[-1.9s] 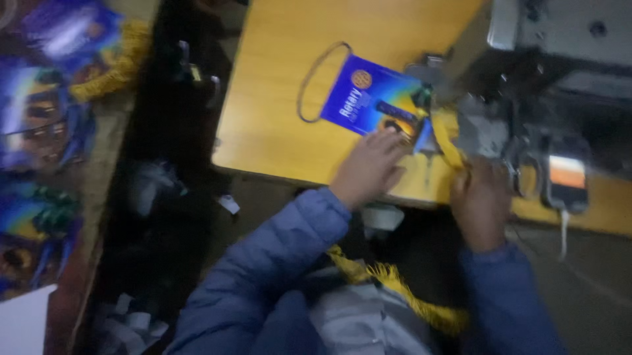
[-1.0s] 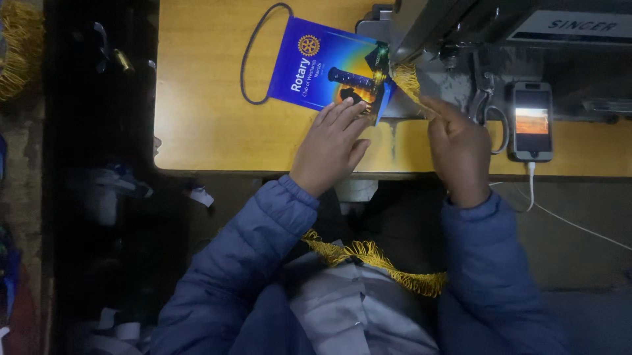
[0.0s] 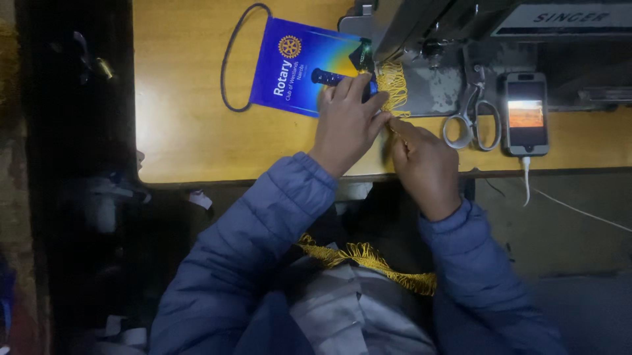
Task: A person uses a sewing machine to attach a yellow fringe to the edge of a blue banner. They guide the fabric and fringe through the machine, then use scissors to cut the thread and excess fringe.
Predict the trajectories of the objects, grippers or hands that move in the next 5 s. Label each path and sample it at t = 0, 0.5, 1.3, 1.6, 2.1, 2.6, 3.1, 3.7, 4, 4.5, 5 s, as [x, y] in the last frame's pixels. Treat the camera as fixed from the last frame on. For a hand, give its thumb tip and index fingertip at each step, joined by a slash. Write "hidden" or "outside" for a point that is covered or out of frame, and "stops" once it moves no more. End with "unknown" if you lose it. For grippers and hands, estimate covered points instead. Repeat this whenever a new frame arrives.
yellow fringe strip: [394, 110] [395, 112] [400, 125] [401, 132] [404, 133] [403, 135] [396, 127] [401, 84] [391, 88] stops
left hand: [392, 119]/[387, 103] [388, 118]/[384, 97] [394, 125]/[388, 100] [392, 126]/[389, 105] [395, 127]/[392, 106] [394, 129]/[393, 107] [375, 111]/[376, 86] [366, 108]/[367, 102] stops
right hand: [400, 143]/[392, 130] [400, 146]/[393, 128] [407, 151]/[414, 132] [603, 119]/[622, 90] unknown

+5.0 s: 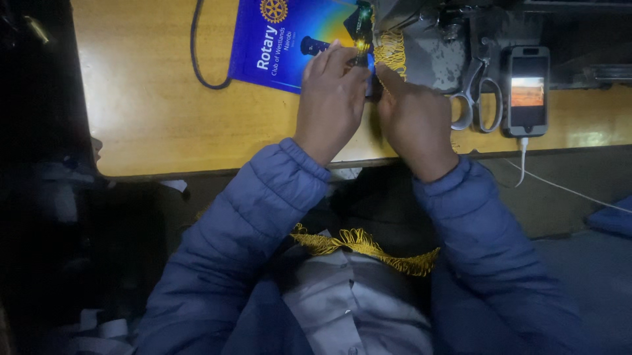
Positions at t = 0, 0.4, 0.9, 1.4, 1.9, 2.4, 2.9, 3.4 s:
yellow fringe strip: [390, 61] [389, 62] [392, 62] [392, 61] [392, 59] [393, 56] [393, 62] [404, 56]
left hand: [364, 85]/[368, 79] [359, 90]/[367, 75] [359, 93]/[375, 73] [361, 90]/[377, 73] [362, 86]/[377, 70] [362, 80]/[374, 59] [356, 72]/[363, 56] [346, 92]/[351, 74]
right hand: [390, 101]/[381, 70] [385, 104]/[380, 72] [383, 103]/[381, 71] [385, 102]/[381, 71] [384, 100]/[380, 66] [385, 93]/[382, 58] [396, 96]/[396, 68] [425, 71]/[407, 58]

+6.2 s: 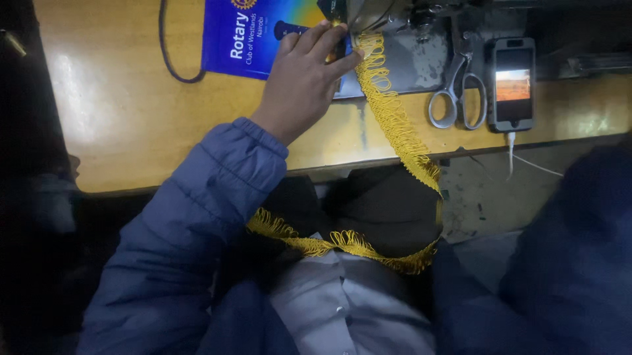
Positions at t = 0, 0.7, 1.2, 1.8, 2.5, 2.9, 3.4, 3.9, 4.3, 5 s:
blue Rotary banner: [274, 28] [281, 35] [287, 59] stops
yellow fringe strip: [388, 113] [386, 54] [376, 54] [375, 57] [377, 69] stops
left hand: [344, 83]/[362, 57] [306, 90]/[315, 72] [318, 100]/[322, 78] [351, 87]/[358, 54] [353, 92]/[364, 66] [348, 89]/[364, 64] [350, 89]/[362, 62] [356, 84]/[362, 65] [367, 88]/[369, 63] [364, 94]/[369, 67]

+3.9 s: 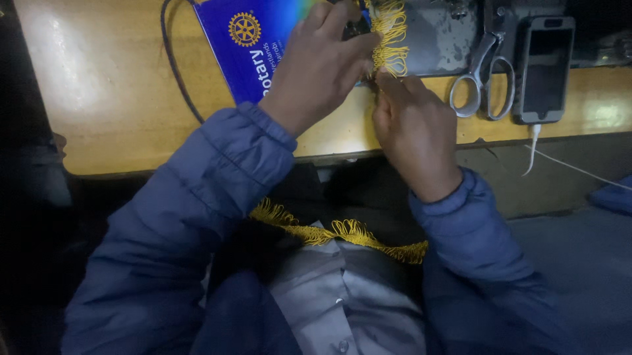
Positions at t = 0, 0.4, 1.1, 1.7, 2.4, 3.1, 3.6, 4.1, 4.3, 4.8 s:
left hand: [367, 66]/[376, 44] [380, 71]/[383, 42] [376, 77]/[384, 46] [363, 67]/[381, 48] [357, 63]/[380, 45] [369, 77]/[380, 71] [368, 92]/[377, 76] [370, 95]/[377, 79] [370, 94]/[377, 77] [371, 87]/[377, 71]
right hand: [388, 101]/[380, 77] [394, 97]/[382, 87] [393, 100]/[382, 89] [398, 101]/[386, 76] [399, 100]/[382, 74] [392, 104]/[389, 109] [386, 111]/[374, 91] [385, 110]/[375, 100] [388, 110]/[374, 90] [387, 106]/[376, 78]

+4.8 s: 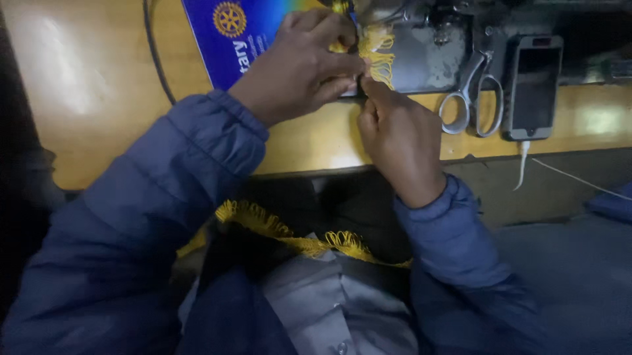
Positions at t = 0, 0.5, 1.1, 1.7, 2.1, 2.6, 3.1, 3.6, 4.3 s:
yellow fringe strip: [378, 63] [377, 67] [381, 139] [358, 143] [357, 145] [351, 149] stops
metal scissors: [476, 69] [476, 69] [476, 69] [476, 69] [476, 71] [484, 95] [472, 191] [471, 178] [456, 158]
left hand: [360, 90]/[365, 75] [357, 89]/[366, 73] [365, 115]/[362, 89] [370, 86]/[368, 89] [366, 95]/[358, 117] [367, 101]/[369, 111] [365, 103]/[372, 114] [363, 110]/[372, 114] [366, 109]/[367, 120]
right hand: [375, 112]/[365, 84] [372, 117]/[366, 84] [372, 210]/[389, 156] [491, 140]/[490, 140] [453, 117]/[481, 97] [483, 130]/[480, 129] [511, 251]/[503, 241] [518, 242]/[522, 224] [506, 220]/[506, 197]

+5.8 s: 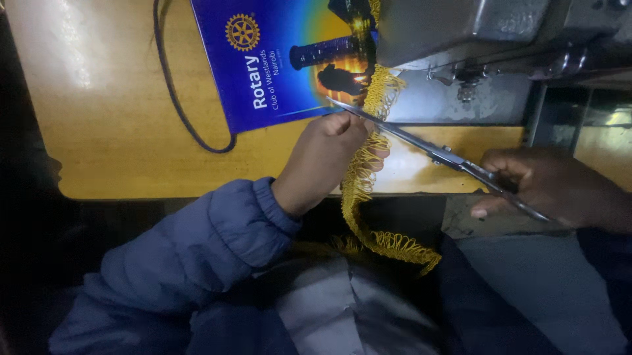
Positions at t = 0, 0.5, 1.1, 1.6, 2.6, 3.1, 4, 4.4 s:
yellow fringe strip: [358, 175] [356, 174] [356, 174] [356, 176] [369, 264] [358, 257] [354, 250] [353, 254]
metal scissors: [446, 158] [445, 159] [443, 155] [450, 156] [486, 179] [464, 180] [458, 164] [456, 166]
left hand: [368, 127]/[377, 142] [371, 126]/[372, 146] [373, 130]/[377, 142] [372, 129]/[369, 149] [373, 219]/[363, 236] [345, 220]/[346, 235] [333, 216]/[320, 234] [332, 216]/[317, 235]
right hand: [477, 221]/[496, 203] [472, 220]/[498, 207] [476, 221]/[488, 201] [482, 225]/[505, 209] [503, 249]/[496, 243] [495, 249]/[490, 222] [479, 216]/[501, 215] [473, 216]/[491, 213]

